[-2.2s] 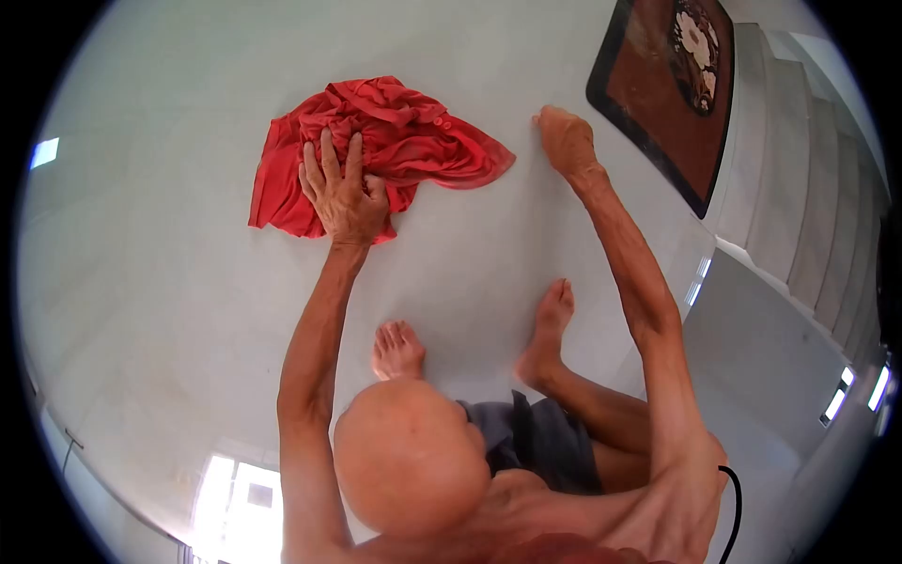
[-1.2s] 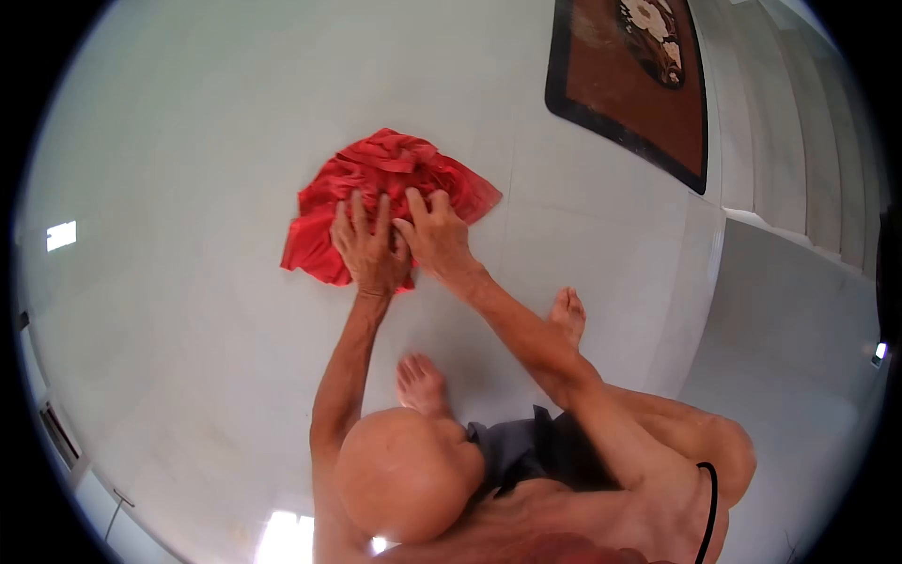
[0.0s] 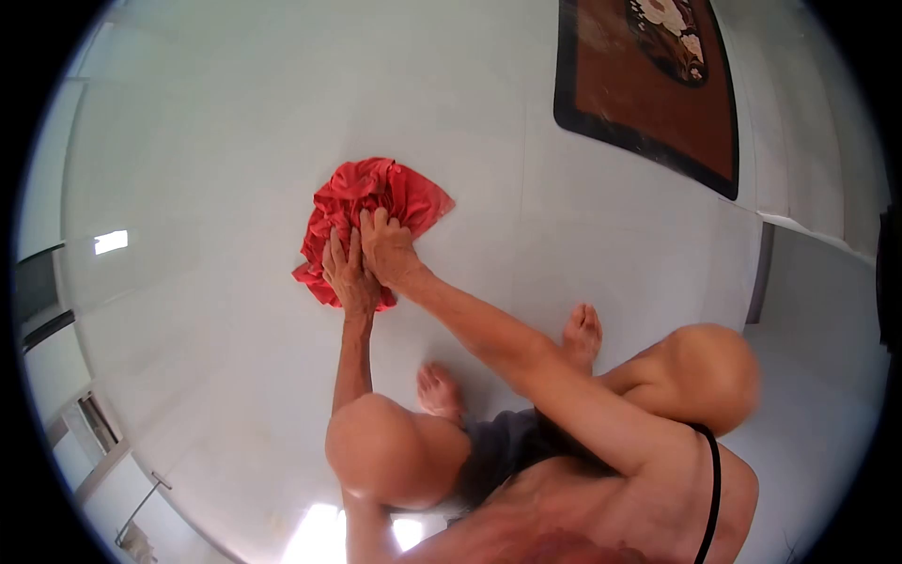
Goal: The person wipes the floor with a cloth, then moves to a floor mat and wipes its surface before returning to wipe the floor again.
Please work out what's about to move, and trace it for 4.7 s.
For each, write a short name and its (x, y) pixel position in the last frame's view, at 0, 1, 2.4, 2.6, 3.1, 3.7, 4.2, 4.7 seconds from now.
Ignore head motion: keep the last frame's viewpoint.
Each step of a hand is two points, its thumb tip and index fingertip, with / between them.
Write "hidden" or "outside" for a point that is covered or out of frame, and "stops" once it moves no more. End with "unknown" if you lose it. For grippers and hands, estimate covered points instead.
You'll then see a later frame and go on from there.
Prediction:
red cloth: (366, 226) (378, 189) (354, 123) (377, 110) (246, 213) (261, 236) (295, 187) (314, 188)
left hand: (368, 252)/(352, 227) (398, 228)/(399, 192) (377, 139)/(369, 112) (388, 130)/(387, 103) (248, 241)/(237, 221) (275, 250)/(260, 227) (314, 219)/(302, 181) (312, 222)/(303, 185)
right hand: (371, 251)/(370, 214) (407, 207)/(431, 189) (386, 134)/(400, 111) (404, 122)/(419, 109) (258, 241)/(258, 206) (287, 260)/(286, 229) (325, 228)/(345, 195) (325, 205)/(339, 174)

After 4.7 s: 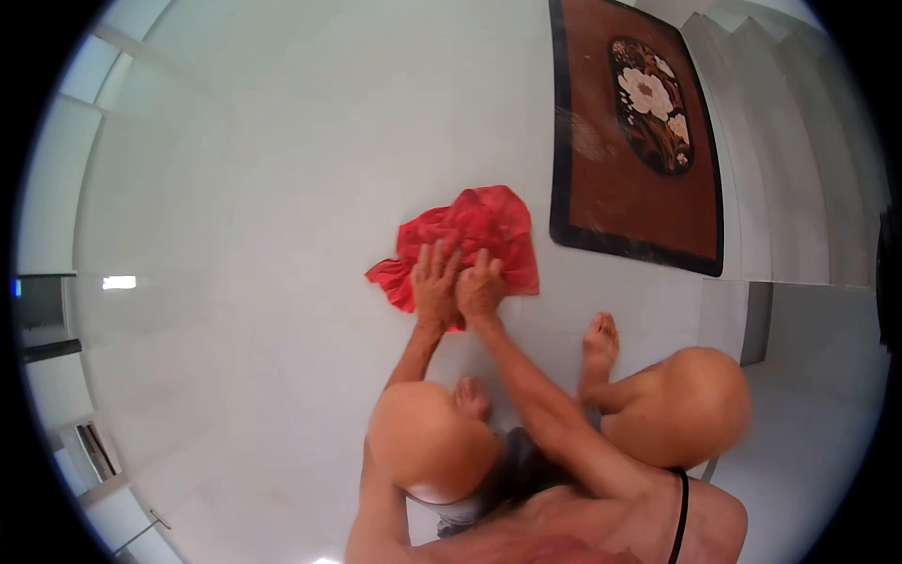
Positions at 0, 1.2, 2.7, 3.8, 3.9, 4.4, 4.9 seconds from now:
red cloth: (462, 254) (478, 187) (406, 193) (405, 212) (415, 218) (425, 238) (428, 240)
left hand: (460, 280)/(457, 251) (499, 221)/(510, 193) (434, 207)/(419, 180) (396, 195)/(400, 180) (400, 202)/(405, 187) (417, 218)/(422, 204) (445, 237)/(444, 224)
right hand: (470, 268)/(481, 246) (505, 213)/(522, 199) (430, 221)/(431, 212) (485, 187)/(501, 175) (477, 190)/(494, 178) (468, 182)/(455, 184) (452, 199)/(437, 188)

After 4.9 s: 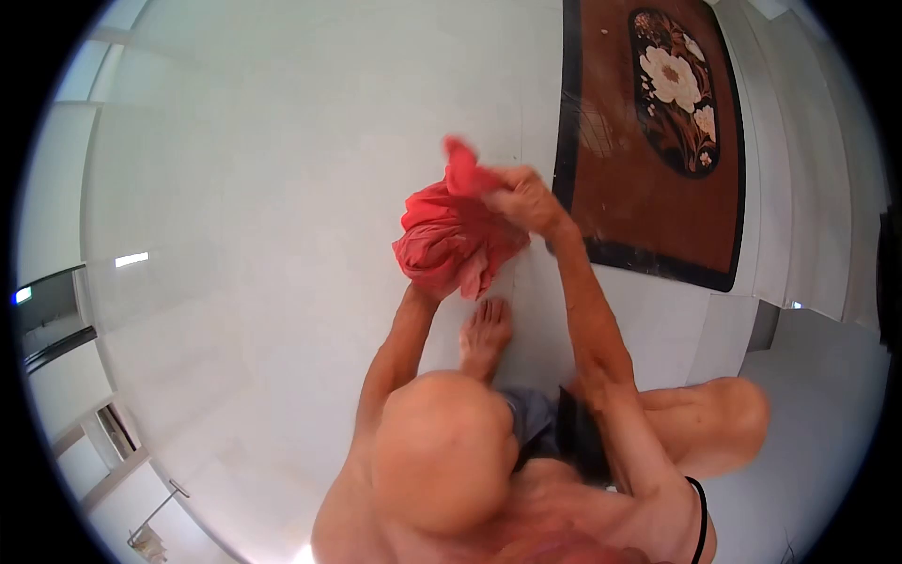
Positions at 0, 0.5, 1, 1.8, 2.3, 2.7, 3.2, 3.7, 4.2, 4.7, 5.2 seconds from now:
red cloth: (455, 233) (466, 200) (504, 197) (638, 79) (608, 185) (582, 124) (580, 143) (595, 201) (622, 185) (618, 53) (633, 202)
left hand: (472, 230)/(470, 216) (499, 240)/(506, 209) (497, 189)/(501, 180) (588, 224)/(591, 196) (584, 242)/(592, 223) (581, 258)/(587, 240) (582, 257)/(587, 239) (573, 161)/(595, 144) (565, 165)/(592, 148) (571, 162)/(591, 148) (572, 159)/(591, 147)
right hand: (479, 195)/(465, 183) (502, 169)/(523, 143) (514, 196)/(509, 188) (640, 92)/(651, 74) (615, 212)/(600, 181) (600, 117)/(583, 98) (592, 168)/(576, 142) (604, 231)/(589, 205) (635, 191)/(621, 158) (619, 67)/(608, 48) (660, 227)/(642, 198)

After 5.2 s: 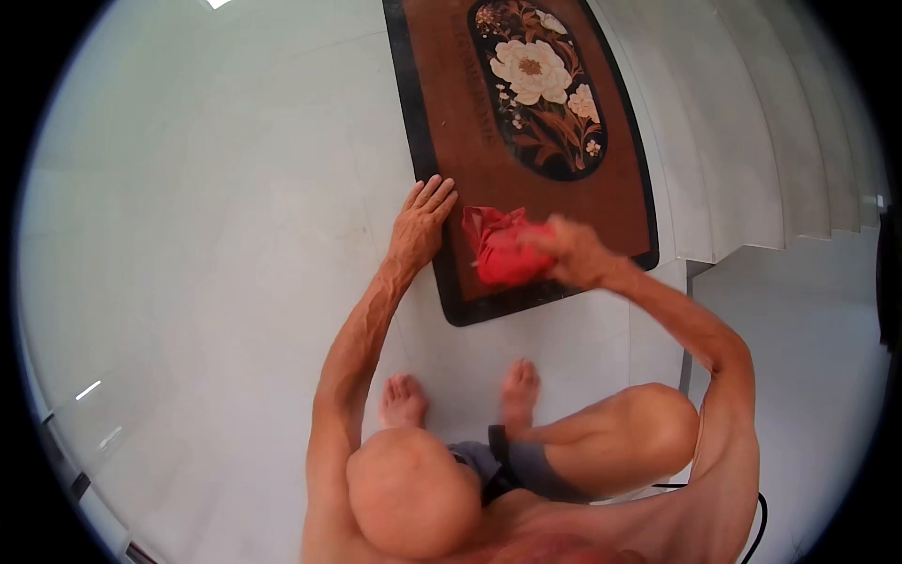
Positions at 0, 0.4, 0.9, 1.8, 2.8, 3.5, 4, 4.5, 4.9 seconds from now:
red cloth: (512, 247) (509, 75) (525, 150) (548, 296) (549, 318) (484, 307) (506, 303) (649, 271) (537, 254)
left hand: (435, 213)/(453, 192) (436, 214)/(454, 193) (434, 213)/(445, 199) (455, 179)/(480, 153) (457, 176)/(480, 154) (455, 175)/(464, 156) (458, 233)/(462, 208) (455, 233)/(459, 206) (483, 294)/(490, 263)
right hand: (549, 262)/(520, 241) (524, 82)/(516, 66) (549, 175)/(539, 144) (566, 335)/(548, 315) (560, 337)/(558, 306) (468, 355)/(469, 320) (532, 328)/(539, 297) (634, 283)/(662, 272) (549, 273)/(552, 252)

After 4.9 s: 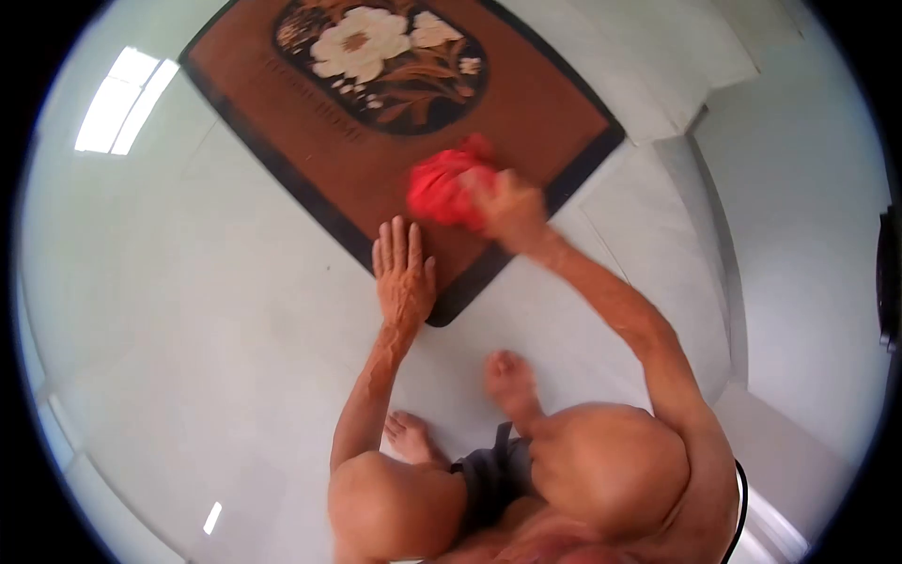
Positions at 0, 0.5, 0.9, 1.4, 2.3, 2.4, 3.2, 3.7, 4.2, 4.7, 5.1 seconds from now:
red cloth: (454, 188) (544, 79) (369, 268) (376, 325) (241, 349) (228, 380) (332, 354) (219, 433) (475, 285) (224, 367) (238, 385)
left hand: (428, 258)/(412, 225) (436, 238)/(437, 204) (375, 277)/(378, 266) (392, 342)/(366, 331) (251, 328)/(231, 325) (218, 361)/(206, 360) (366, 381)/(357, 377) (227, 428)/(215, 431) (499, 334)/(498, 321) (237, 360)/(224, 356) (250, 378)/(233, 376)
right hand: (481, 199)/(467, 176) (550, 84)/(566, 59) (381, 287)/(377, 262) (405, 327)/(407, 302) (461, 305)/(451, 292) (461, 305)/(451, 292) (460, 316)/(454, 303) (480, 259)/(461, 242) (508, 255)/(492, 235) (462, 249)/(454, 236) (504, 208)/(509, 204)

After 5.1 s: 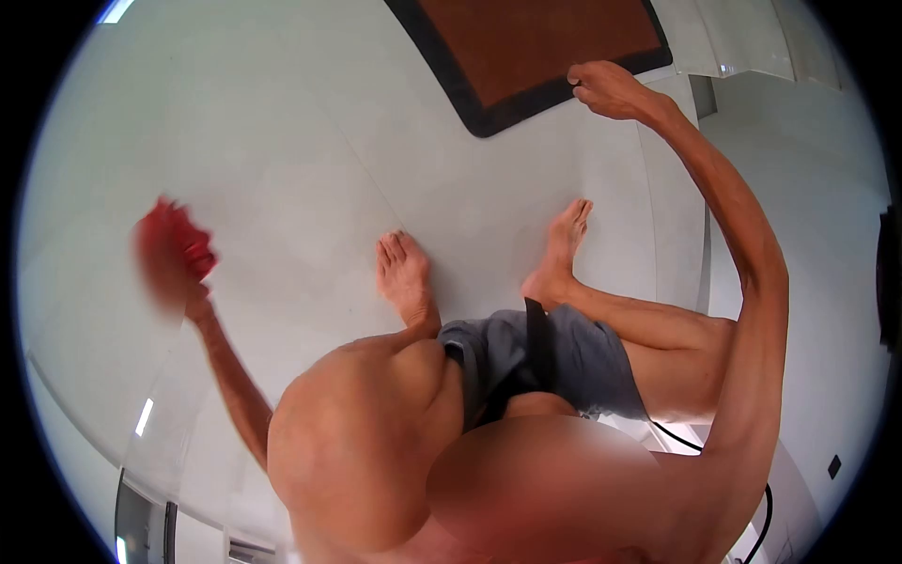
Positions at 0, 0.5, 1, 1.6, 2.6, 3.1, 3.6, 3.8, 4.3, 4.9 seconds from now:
red cloth: (178, 243) (531, 200) (291, 166) (394, 213) (133, 418) (121, 498) (107, 415) (113, 462) (82, 466) (72, 315)
left hand: (197, 231)/(174, 228) (524, 250)/(534, 239) (287, 193)/(283, 177) (433, 254)/(431, 240) (133, 461)/(139, 456) unknown
right hand: (579, 89)/(584, 89) (529, 98)/(525, 89) (387, 52)/(386, 44) (404, 96)/(398, 86) (344, 173)/(341, 164) (314, 169)/(313, 161) (292, 173)/(291, 165) (288, 178)/(288, 169) (199, 224)/(167, 191) (126, 172)/(130, 152)

